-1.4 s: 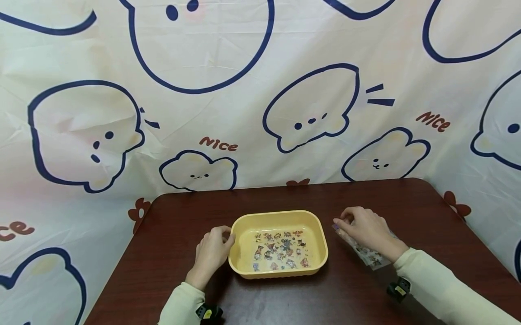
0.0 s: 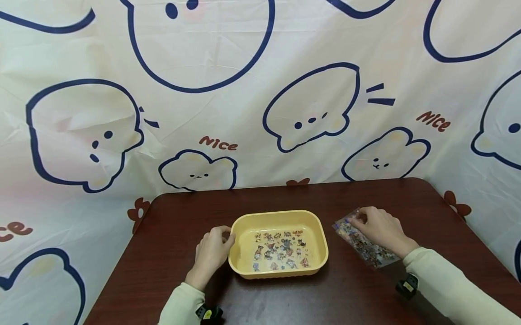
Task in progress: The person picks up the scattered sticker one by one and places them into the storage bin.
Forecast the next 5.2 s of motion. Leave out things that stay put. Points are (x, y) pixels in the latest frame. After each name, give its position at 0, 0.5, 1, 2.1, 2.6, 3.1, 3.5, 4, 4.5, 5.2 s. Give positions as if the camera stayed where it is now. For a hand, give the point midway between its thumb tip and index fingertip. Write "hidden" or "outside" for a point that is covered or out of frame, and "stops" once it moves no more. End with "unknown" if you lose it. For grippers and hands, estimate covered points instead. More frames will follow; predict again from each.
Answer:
right hand: (347, 221) (351, 223) (356, 222) (368, 227) (370, 229) (371, 230) (371, 229) (370, 230) (377, 227) (378, 228)

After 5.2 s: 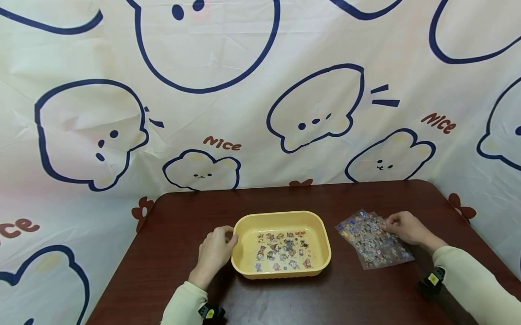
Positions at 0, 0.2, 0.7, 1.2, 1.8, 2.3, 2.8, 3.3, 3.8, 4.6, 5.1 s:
clear sticker sheet: (382, 244) (382, 243) (381, 241) (379, 239) (378, 235) (374, 230) (369, 227) (362, 227) (355, 227) (342, 227) (334, 228)
right hand: (381, 230) (381, 229) (380, 227) (380, 224) (380, 218) (377, 214) (371, 211) (365, 210) (358, 210) (346, 211) (338, 213)

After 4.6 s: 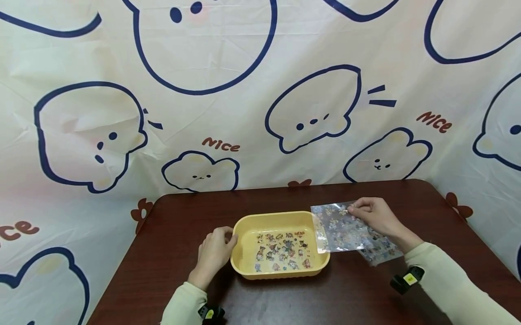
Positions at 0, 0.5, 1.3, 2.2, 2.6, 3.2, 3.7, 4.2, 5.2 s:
clear sticker sheet: (340, 227) (332, 228) (323, 233) (310, 235) (304, 237) (298, 237) (294, 240) (292, 244) (295, 248)
right hand: (345, 211) (337, 214) (327, 217) (316, 220) (310, 221) (304, 220) (299, 224) (295, 229) (296, 221)

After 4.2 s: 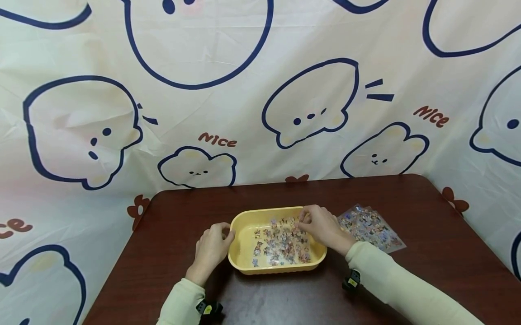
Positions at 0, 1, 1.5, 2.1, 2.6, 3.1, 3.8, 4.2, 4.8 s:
right hand: (292, 225) (293, 217) (296, 216) (299, 217) (303, 216) (312, 215) (323, 215) (329, 215) (337, 216)

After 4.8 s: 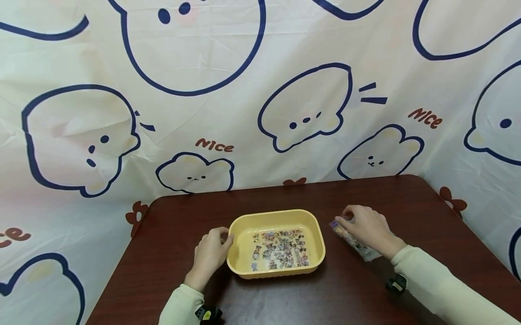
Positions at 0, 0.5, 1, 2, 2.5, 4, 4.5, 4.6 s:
right hand: (335, 218) (342, 218) (347, 220) (365, 226) (370, 231) stops

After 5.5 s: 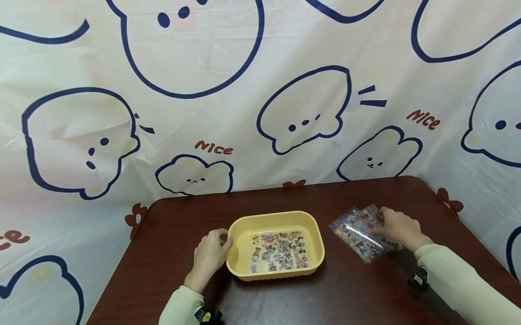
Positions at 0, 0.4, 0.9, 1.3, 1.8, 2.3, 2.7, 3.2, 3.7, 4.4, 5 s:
clear sticker sheet: (372, 231) (372, 230) (370, 228) (365, 225) (362, 223) (358, 218) (356, 215) (351, 215) (344, 217) (331, 223) (318, 228)
right hand: (370, 223) (372, 223) (372, 222) (370, 220) (370, 218) (367, 212) (366, 209) (361, 208) (354, 209) (339, 218) (326, 223)

